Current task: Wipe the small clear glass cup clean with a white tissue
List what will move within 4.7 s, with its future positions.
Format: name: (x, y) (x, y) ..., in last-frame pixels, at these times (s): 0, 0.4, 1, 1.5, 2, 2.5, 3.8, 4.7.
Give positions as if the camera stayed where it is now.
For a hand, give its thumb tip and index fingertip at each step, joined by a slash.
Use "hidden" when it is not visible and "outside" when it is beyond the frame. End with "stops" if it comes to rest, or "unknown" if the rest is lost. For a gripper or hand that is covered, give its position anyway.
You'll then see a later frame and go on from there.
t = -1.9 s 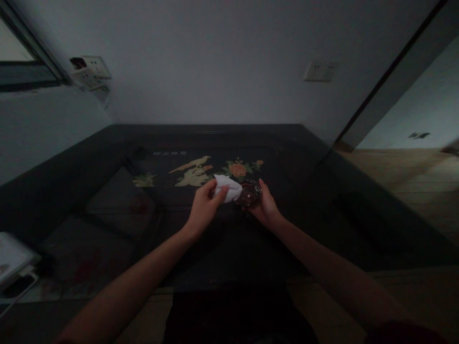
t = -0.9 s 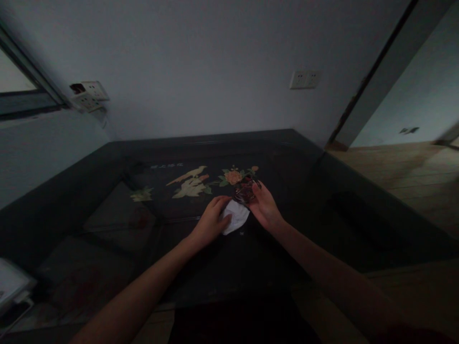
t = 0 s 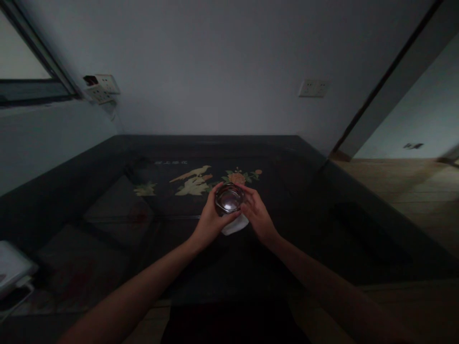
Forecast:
white tissue: (236, 225) (233, 220) (248, 201) (252, 201) (237, 198) (240, 194) (249, 205) (245, 209)
left hand: (241, 211)/(226, 183) (220, 193)/(222, 188) (214, 191)/(225, 194) (227, 198)/(233, 199) (221, 194)/(228, 194) (236, 210)/(234, 196) (240, 212)/(231, 193) (237, 209)/(223, 190)
right hand: (240, 204)/(240, 187) (238, 209)/(240, 200) (243, 197)/(246, 204) (246, 195)/(248, 194) (245, 195)/(237, 193) (244, 197)/(234, 185) (248, 192)/(239, 187) (245, 189)/(235, 186)

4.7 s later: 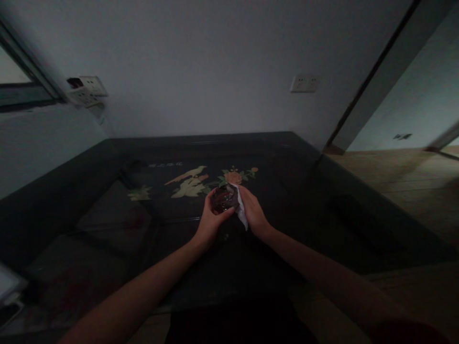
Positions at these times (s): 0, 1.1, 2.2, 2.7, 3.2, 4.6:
small clear glass cup: (224, 199) (220, 133) (223, 142) (222, 142) (227, 145) (218, 142)
white tissue: (242, 208) (246, 133) (252, 138) (259, 138) (265, 142) (249, 135)
left hand: (233, 208)/(218, 190) (245, 158)/(216, 113) (253, 171)/(220, 121) (263, 179)/(214, 117) (264, 181)/(212, 119) (255, 171)/(210, 119)
right hand: (240, 188)/(230, 185) (257, 103)/(232, 81) (262, 125)/(237, 86) (269, 120)/(238, 82) (264, 105)/(224, 101) (252, 120)/(233, 80)

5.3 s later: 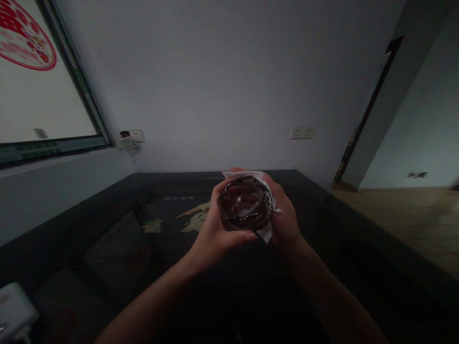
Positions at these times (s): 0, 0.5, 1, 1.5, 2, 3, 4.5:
left hand: (262, 237)/(236, 181) (263, 233)/(234, 180) (262, 233)/(232, 179) (263, 230)/(228, 179) stops
right hand: (264, 173)/(233, 174) (264, 175)/(237, 171) (264, 175)/(237, 173) (260, 179)/(237, 175) (263, 183)/(239, 173) (261, 180)/(237, 174) (265, 182)/(241, 173)

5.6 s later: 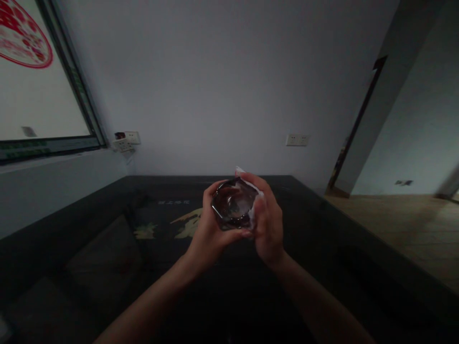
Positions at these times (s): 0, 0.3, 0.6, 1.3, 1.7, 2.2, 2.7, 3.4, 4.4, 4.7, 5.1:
white tissue: (255, 201) (258, 202) (260, 201) (250, 195) (256, 197) (258, 197) (260, 197) (252, 193) (259, 199) (242, 201) (256, 201)
left hand: (258, 235)/(225, 185) (256, 230)/(234, 183) (250, 228)/(238, 184) (247, 217)/(229, 183) (250, 221)/(229, 183) (252, 228)/(231, 183) (255, 235)/(228, 182) (249, 223)/(227, 184) (251, 229)/(229, 182) (242, 215)/(228, 183) (254, 230)/(228, 184)
right hand: (259, 199)/(242, 179) (260, 184)/(240, 178) (263, 187)/(242, 178) (248, 206)/(240, 179) (255, 191)/(242, 175) (261, 193)/(244, 174) (265, 189)/(241, 176) (255, 206)/(245, 177) (265, 198)/(249, 169) (245, 215)/(233, 186) (261, 200)/(243, 177)

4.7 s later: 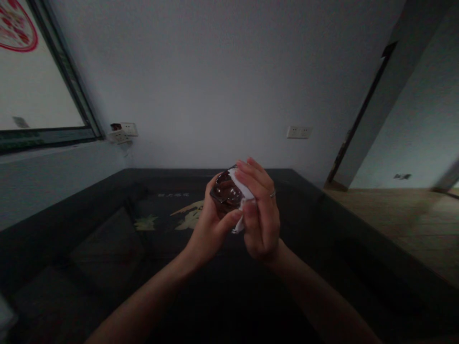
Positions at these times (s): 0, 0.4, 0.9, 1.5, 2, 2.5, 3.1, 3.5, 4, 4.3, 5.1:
small clear glass cup: (228, 193) (238, 195) (239, 196) (237, 190) (236, 185) (235, 184) (226, 189) (228, 188) (230, 188) (235, 188) (242, 193)
white tissue: (243, 191) (258, 191) (260, 190) (262, 199) (248, 204) (244, 204) (245, 191) (242, 190) (245, 195) (250, 195) (262, 207)
left hand: (243, 206)/(229, 174) (256, 221)/(229, 175) (256, 225)/(229, 175) (250, 218)/(229, 170) (237, 197)/(227, 170) (220, 196)/(212, 173) (238, 203)/(224, 169) (227, 197)/(235, 176) (231, 197)/(233, 176) (240, 203)/(234, 175) (246, 224)/(231, 170)
right hand: (246, 206)/(234, 175) (264, 190)/(245, 166) (267, 185)/(244, 168) (267, 175)/(236, 171) (264, 184)/(250, 166) (254, 198)/(257, 168) (238, 205)/(251, 169) (242, 193)/(243, 161) (251, 190)/(248, 161) (258, 188)/(249, 164) (267, 172)/(241, 170)

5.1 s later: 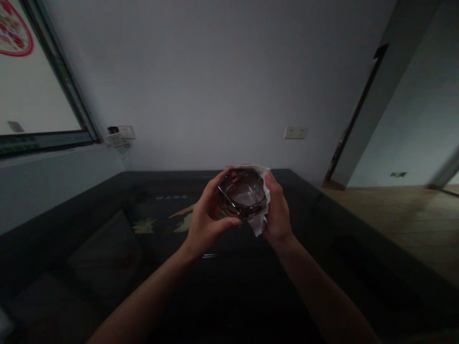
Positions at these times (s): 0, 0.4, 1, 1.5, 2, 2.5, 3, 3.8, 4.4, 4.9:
small clear glass cup: (242, 193) (244, 192) (235, 184) (233, 184) (228, 188) (233, 191) (235, 188) (233, 190) (229, 193) (233, 185)
white tissue: (261, 206) (263, 204) (251, 199) (250, 198) (241, 182) (249, 188) (257, 189) (254, 193) (247, 194) (253, 194)
left hand: (246, 224)/(230, 170) (247, 219)/(229, 171) (240, 205)/(219, 169) (239, 204)/(218, 170) (240, 201)/(230, 174) (248, 214)/(227, 174) (249, 217)/(224, 169) (251, 217)/(227, 170) (251, 217)/(230, 172) (246, 214)/(222, 169)
right hand: (265, 172)/(240, 170) (272, 173)/(247, 168) (263, 181)/(250, 165) (260, 183)/(249, 159) (243, 203)/(244, 167) (251, 184)/(242, 164) (260, 192)/(249, 161) (252, 205)/(251, 164) (247, 208)/(234, 174) (251, 208)/(251, 161)

